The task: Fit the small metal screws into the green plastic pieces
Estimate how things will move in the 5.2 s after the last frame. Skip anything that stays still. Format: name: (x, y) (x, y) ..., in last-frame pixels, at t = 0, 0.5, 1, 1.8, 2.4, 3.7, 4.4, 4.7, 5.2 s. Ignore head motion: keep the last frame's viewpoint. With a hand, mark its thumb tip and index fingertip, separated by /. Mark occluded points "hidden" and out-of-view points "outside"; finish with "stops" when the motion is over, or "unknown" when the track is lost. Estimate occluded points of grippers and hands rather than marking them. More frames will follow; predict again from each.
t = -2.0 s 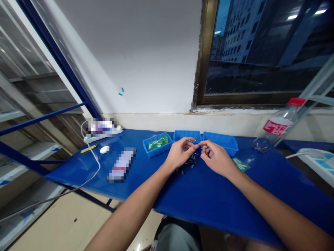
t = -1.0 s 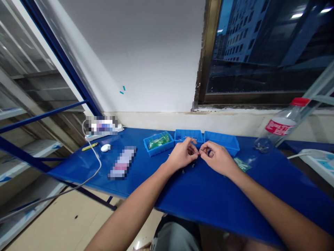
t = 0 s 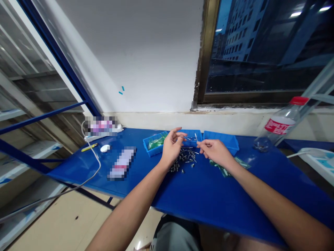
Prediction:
pile of small metal screws: (184, 159) (188, 154) (188, 153) (193, 159) stops
small metal screw: (187, 138) (183, 137) (187, 139) (195, 143) (197, 145) stops
left hand: (183, 136)/(182, 129) (182, 135)/(182, 127) (187, 139)/(189, 131) (193, 141)/(196, 145) (197, 150)/(199, 147) (196, 151)/(198, 150) (198, 150)/(199, 149) (195, 152)/(198, 151) (199, 148)/(198, 152)
right hand: (197, 143)/(199, 150) (176, 179)/(166, 173) (186, 167)/(178, 166) (198, 148)/(195, 146) (201, 147)/(199, 145) (199, 149)/(198, 148) stops

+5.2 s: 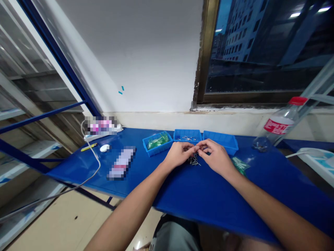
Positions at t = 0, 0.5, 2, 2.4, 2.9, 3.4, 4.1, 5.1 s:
left hand: (198, 148)/(197, 152) (194, 152)/(196, 149) (196, 159)/(201, 159) (194, 155)/(198, 154) (197, 149)/(196, 143) (200, 148)/(200, 148) (195, 151)/(198, 143) (194, 150)/(197, 143)
right hand: (199, 150)/(196, 148) (197, 149)/(198, 147) (205, 145)/(203, 142) (203, 146)/(201, 143) (201, 149)/(197, 149) (202, 148)/(199, 147) stops

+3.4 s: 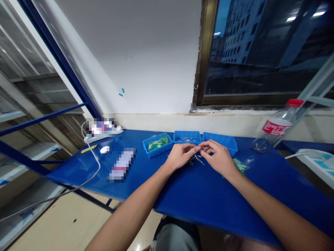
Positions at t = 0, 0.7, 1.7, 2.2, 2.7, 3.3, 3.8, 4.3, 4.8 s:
small metal screw: (200, 147) (197, 148) (197, 148) (209, 141) hidden hidden hidden hidden hidden
left hand: (200, 150)/(200, 150) (195, 153)/(198, 144) (194, 152)/(197, 145) (196, 147)/(197, 145) (193, 144)/(194, 143) (194, 146)/(196, 145) (194, 147)/(196, 146) (197, 150)/(199, 148) (194, 152)/(197, 150)
right hand: (201, 150)/(199, 149) (200, 152)/(197, 147) (200, 151)/(198, 147) (210, 145)/(208, 140) (194, 161)/(189, 156) (198, 156)/(195, 159) (198, 156)/(193, 158) (201, 150)/(197, 149) (197, 151)/(198, 151)

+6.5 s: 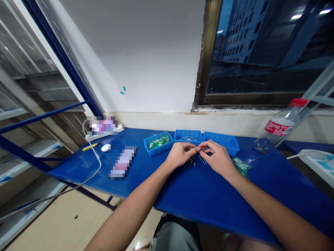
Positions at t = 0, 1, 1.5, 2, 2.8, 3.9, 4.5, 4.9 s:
small clear bag of green plastic pieces: hidden (215, 161) (215, 161) (215, 159) (201, 142) stops
small metal screw: (199, 148) (212, 140) hidden hidden hidden hidden hidden hidden
left hand: (200, 150)/(199, 152) (191, 142)/(192, 138) (209, 168)/(209, 167) (212, 170)/(216, 167) (195, 143)/(194, 141) (196, 146)/(200, 143) (198, 145)/(194, 140) (203, 151)/(201, 139)
right hand: (201, 150)/(199, 149) (214, 142)/(211, 140) (212, 142)/(209, 140) (211, 142)/(209, 140) (202, 147)/(202, 140) (203, 143)/(200, 139) (202, 146)/(203, 143) (199, 149)/(200, 142)

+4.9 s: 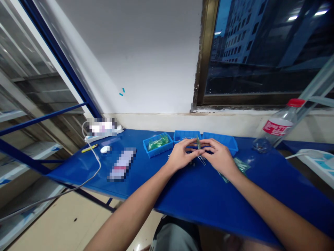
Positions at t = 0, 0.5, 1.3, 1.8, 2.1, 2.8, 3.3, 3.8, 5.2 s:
small clear bag of green plastic pieces: (198, 144) (199, 144) (203, 143) (197, 145) (196, 146) (165, 138) (158, 143) stops
left hand: (202, 152)/(200, 140) (198, 148)/(197, 138) (204, 152)/(201, 141) (198, 148)/(197, 143) (198, 150)/(196, 144) (165, 137)/(161, 142) (176, 140)/(181, 134) (190, 149)/(196, 147) (194, 150)/(199, 149)
right hand: (198, 150)/(199, 143) (200, 147)/(200, 144) (204, 144)/(204, 142) (202, 144)/(204, 139) (201, 145)/(203, 140) (195, 157)/(193, 154) (191, 165)/(191, 159) (195, 160)/(192, 160) (198, 150)/(199, 148)

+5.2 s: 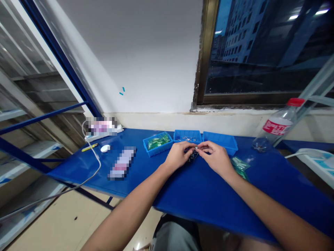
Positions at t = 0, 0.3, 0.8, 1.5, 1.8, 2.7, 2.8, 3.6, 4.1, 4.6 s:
small metal screw: (197, 148) (197, 146) (196, 149) (197, 148) (194, 148) (205, 140) (206, 141) hidden hidden hidden
left hand: (194, 150)/(199, 148) (196, 148)/(199, 146) (194, 152)/(196, 150) (197, 150)/(197, 152) (194, 152)/(196, 149) (199, 160)/(201, 153) (200, 164)/(202, 155) (191, 157)/(196, 158) (191, 151)/(194, 150) (191, 149)/(194, 149)
right hand: (197, 149)/(199, 148) (199, 149)/(198, 147) (199, 149)/(197, 148) (199, 151)/(196, 149) (197, 149)/(197, 148) (208, 142)/(203, 138) (210, 142)/(205, 139) (204, 145)/(203, 144) (198, 155)/(193, 155) (198, 155)/(193, 155)

